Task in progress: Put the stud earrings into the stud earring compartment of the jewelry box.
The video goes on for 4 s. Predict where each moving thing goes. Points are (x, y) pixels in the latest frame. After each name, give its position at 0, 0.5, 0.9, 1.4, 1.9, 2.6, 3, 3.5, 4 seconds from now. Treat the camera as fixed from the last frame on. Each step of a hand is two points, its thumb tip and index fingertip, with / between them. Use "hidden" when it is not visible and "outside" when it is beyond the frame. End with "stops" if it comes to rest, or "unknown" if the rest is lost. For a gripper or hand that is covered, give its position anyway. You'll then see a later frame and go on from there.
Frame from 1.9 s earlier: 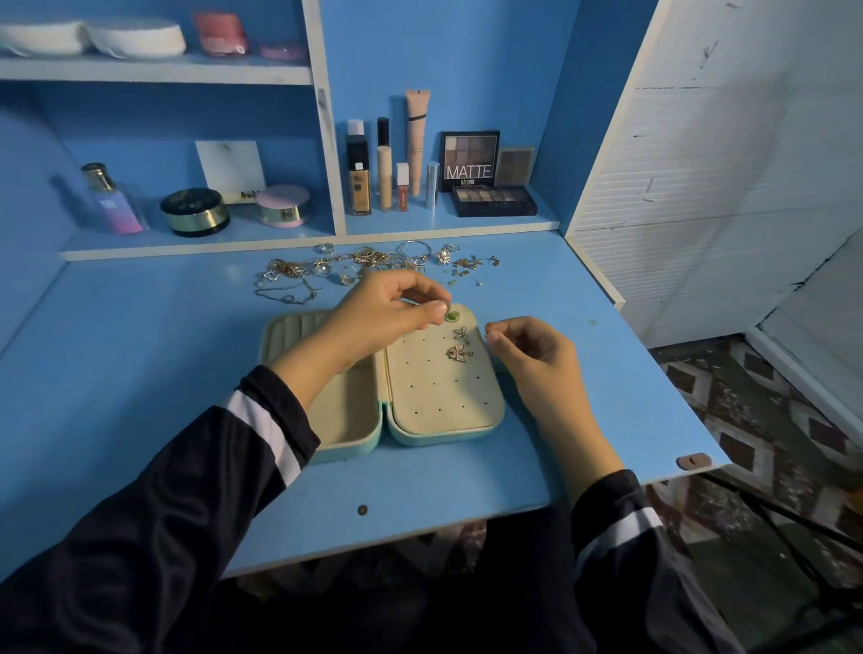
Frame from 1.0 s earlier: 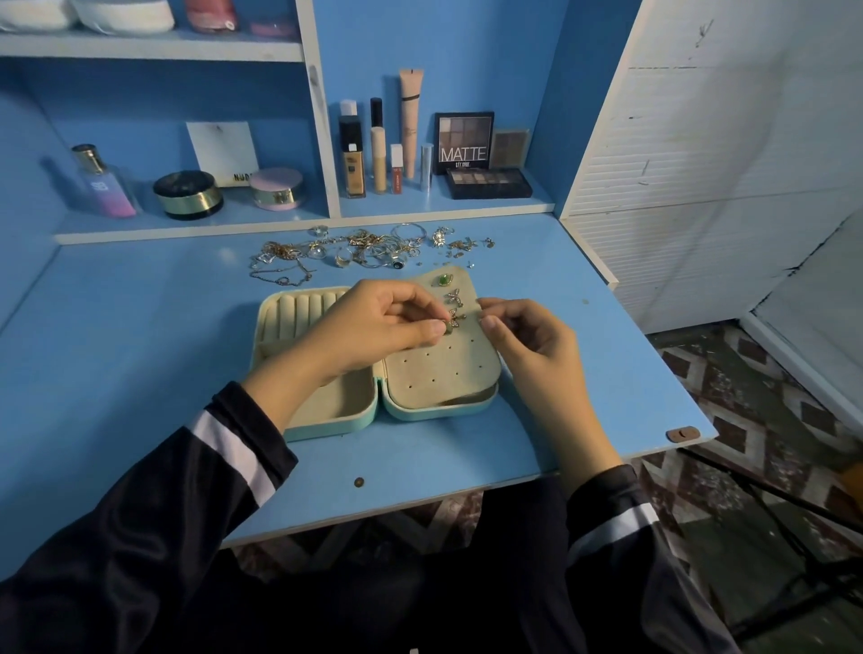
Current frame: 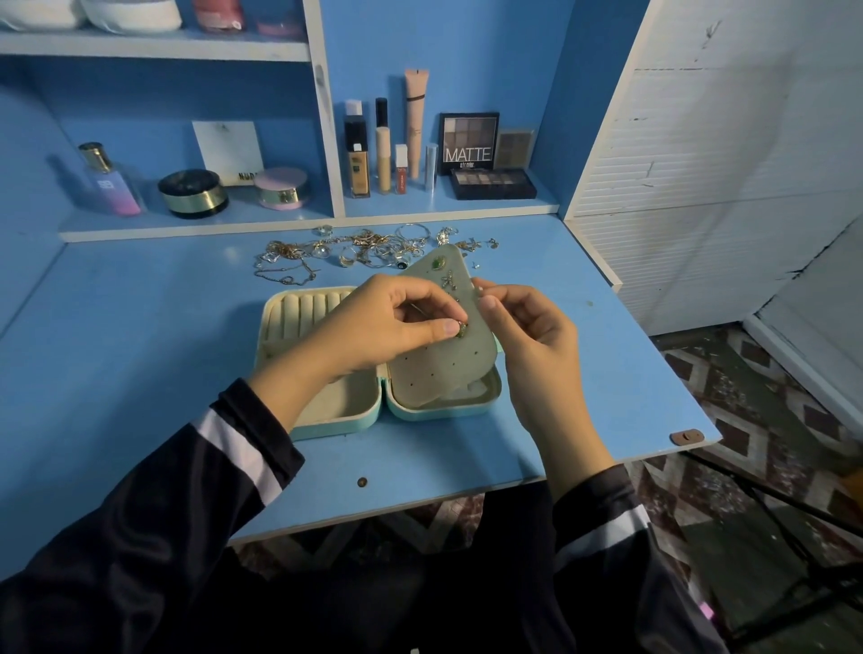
beige perforated earring panel: (440, 337) (438, 332) (421, 326) (397, 323) (387, 320) stops
round green stud earring: (462, 328) (452, 317) (421, 312) hidden hidden hidden hidden hidden hidden
left hand: (457, 328)/(465, 319) (447, 314)/(453, 281) (416, 302)/(434, 258) (388, 304)/(397, 273) (375, 305)/(380, 275) stops
right hand: (487, 301)/(482, 301) (479, 297)/(472, 294) (453, 291)/(446, 287) (423, 309)/(412, 300) (404, 309)/(395, 301) stops

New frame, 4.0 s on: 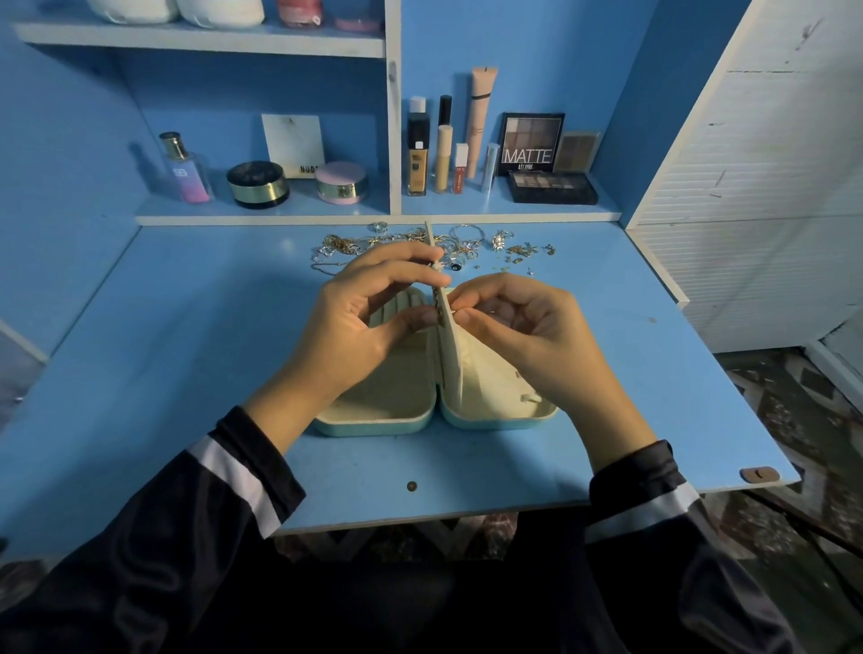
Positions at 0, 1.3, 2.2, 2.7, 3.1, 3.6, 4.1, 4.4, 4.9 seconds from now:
beige perforated earring panel: (446, 324) (464, 322) (496, 357) stops
round green stud earring: hidden (462, 308) (524, 364) stops
left hand: (435, 310)/(443, 276) (461, 300)/(464, 263) (511, 352)/(507, 295) (507, 351)/(510, 297) (499, 262)/(506, 254) (496, 228)/(501, 228) (505, 238)/(514, 229) (513, 250)/(522, 247) (533, 269)/(533, 271)
right hand: (462, 318)/(455, 309) (490, 304)/(477, 277) (551, 376)/(542, 352) (550, 362)/(546, 355) (554, 293)/(552, 291) (542, 265)/(540, 256) (543, 268)/(538, 260) (549, 270)/(543, 262) (549, 274)/(547, 264)

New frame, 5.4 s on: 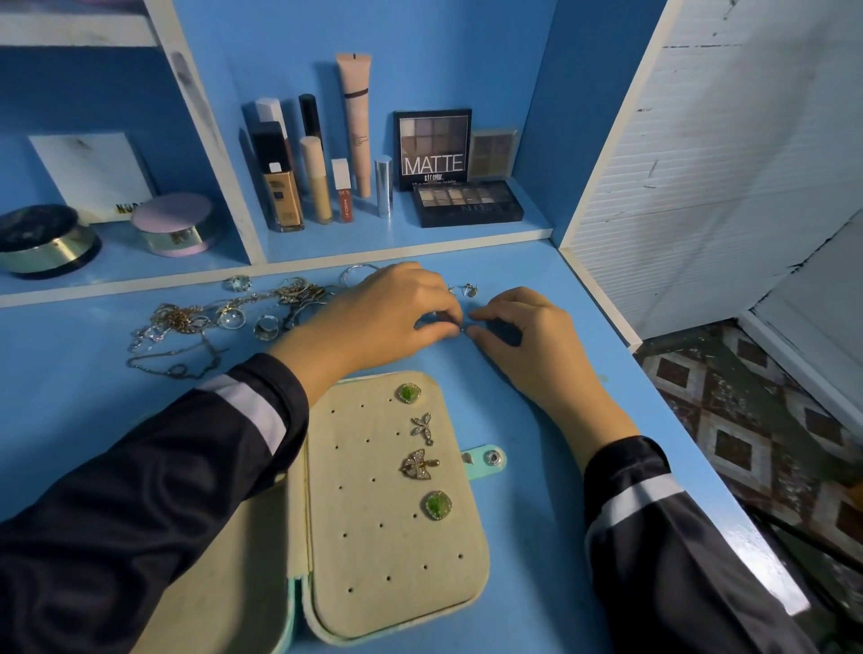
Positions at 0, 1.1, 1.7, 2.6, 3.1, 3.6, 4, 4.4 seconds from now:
tiny pale blue stud earring: (461, 326) (410, 297) (393, 281) (411, 329) (414, 431) hidden hidden hidden
left hand: (459, 324)/(460, 321) (406, 293)/(412, 287) (382, 275)/(389, 274) (403, 335)/(409, 326) (407, 432)/(410, 419) (425, 541)/(432, 513) (427, 571)/(439, 532) (425, 590)/(443, 554)
right hand: (472, 331)/(476, 316) (440, 327)/(434, 321) (431, 322)/(416, 317) (443, 342)/(436, 345) (477, 446)/(472, 455) (491, 528)/(486, 536) (497, 535)/(492, 553) (488, 531)/(481, 541)

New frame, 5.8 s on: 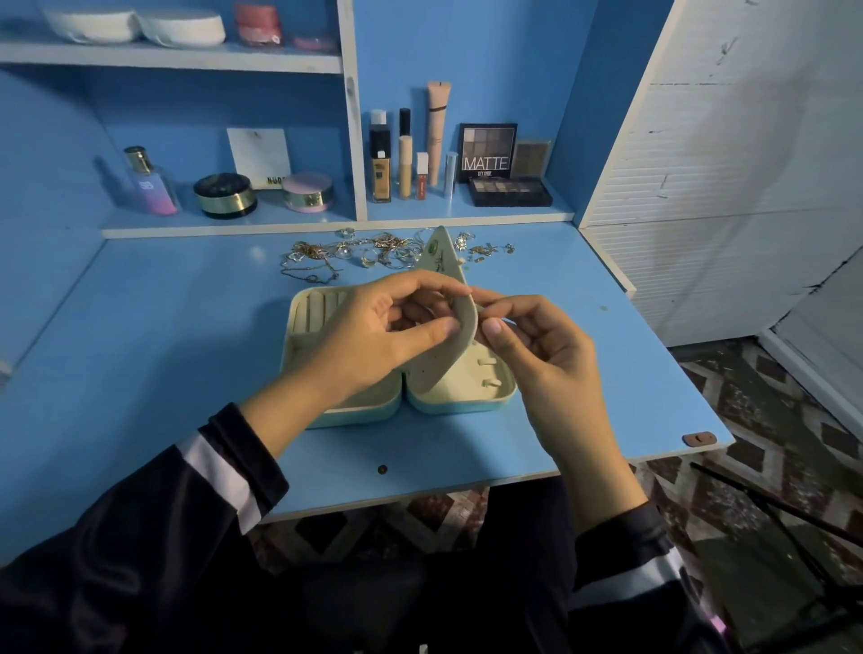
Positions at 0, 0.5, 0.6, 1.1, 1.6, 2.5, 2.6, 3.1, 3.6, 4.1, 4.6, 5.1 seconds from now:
beige perforated earring panel: (441, 317) (426, 313) (424, 313) (414, 311) (406, 311) (403, 312) (403, 311) (404, 310) (403, 310) stops
left hand: (454, 328)/(470, 291) (429, 327)/(445, 290) (426, 328)/(440, 292) (414, 331)/(428, 294) (406, 331)/(413, 293) (402, 332)/(408, 294) (401, 332)/(409, 294) (403, 332)/(411, 297) (401, 331)/(406, 291) stops
right hand: (489, 323)/(482, 323) (467, 315)/(463, 313) (459, 316)/(457, 314) (441, 332)/(438, 322) (436, 331)/(435, 323) (427, 330)/(426, 327) (428, 329)/(426, 328) (431, 326)/(426, 329) (428, 326)/(424, 328) (425, 328)/(421, 329) (418, 330)/(416, 330) (416, 330)/(414, 331)

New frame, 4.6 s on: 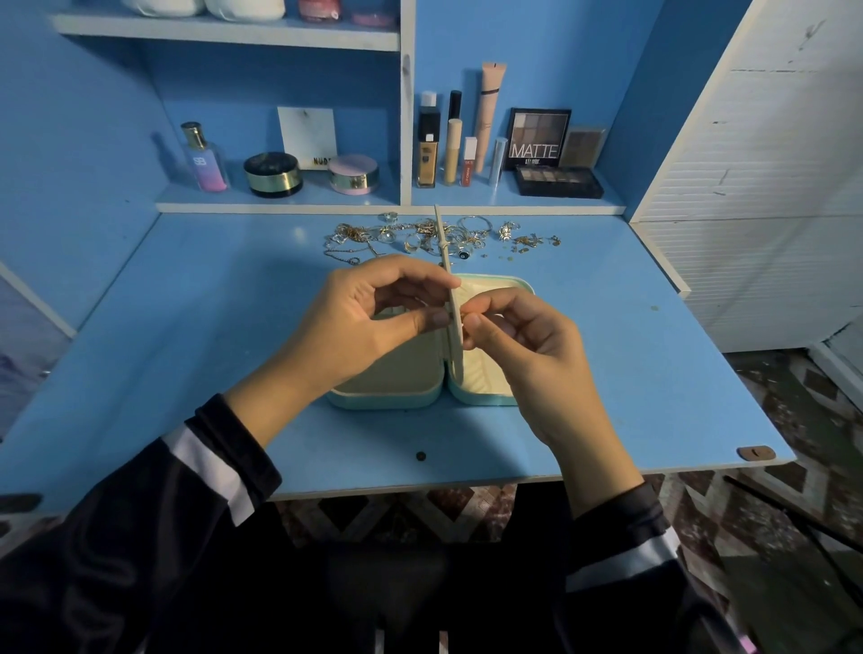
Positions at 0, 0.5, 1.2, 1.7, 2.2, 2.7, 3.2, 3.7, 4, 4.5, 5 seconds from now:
beige perforated earring panel: (450, 297) (448, 297) (449, 298) (450, 298) (470, 300) (506, 309) (509, 330) (502, 336) stops
round green stud earring: hidden hidden hidden hidden hidden (521, 301) (532, 331) (529, 344) stops
tiny pale blue stud earring: hidden hidden hidden hidden hidden (532, 327) (543, 357) (542, 371) stops
left hand: (448, 319)/(456, 280) (447, 316)/(460, 273) (447, 318)/(454, 279) (447, 317)/(457, 276) (480, 311)/(485, 269) (525, 320)/(502, 258) (523, 339)/(494, 280) (517, 331)/(500, 274) (512, 292)/(511, 252) (522, 242)/(527, 240) (523, 247)/(526, 248)
right hand: (468, 318)/(466, 318) (466, 318)/(464, 319) (463, 315)/(456, 317) (461, 318)/(460, 318) (496, 311)/(488, 268) (556, 336)/(550, 290) (564, 371)/(563, 332) (554, 378)/(553, 348) (557, 333)/(550, 323) (550, 268)/(553, 259) (551, 266)/(558, 256)

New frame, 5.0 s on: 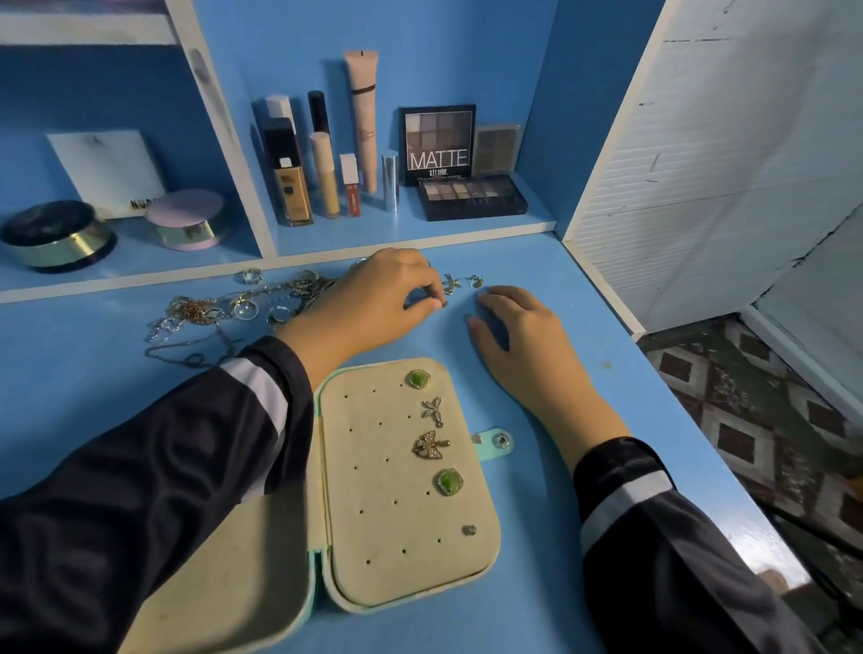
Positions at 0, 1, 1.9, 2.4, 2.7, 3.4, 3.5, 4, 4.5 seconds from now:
tiny metallic stud earring: (444, 302) (442, 281) (395, 282) (397, 282) (397, 307) (385, 360) (387, 367) (385, 366) (381, 373)
left hand: (435, 299)/(439, 300) (434, 280)/(441, 269) (391, 283)/(387, 282) (389, 284)/(401, 274) (390, 304)/(396, 296) (382, 361)/(387, 349) (384, 364)/(387, 353) (379, 363)/(384, 357) (377, 373)/(386, 363)
right hand: (474, 321)/(482, 302) (473, 320)/(478, 300) (435, 316)/(420, 311) (440, 318)/(426, 315) (442, 328)/(431, 331) (451, 370)/(440, 370) (450, 370)/(437, 371) (447, 364)/(437, 369) (440, 344)/(431, 345)

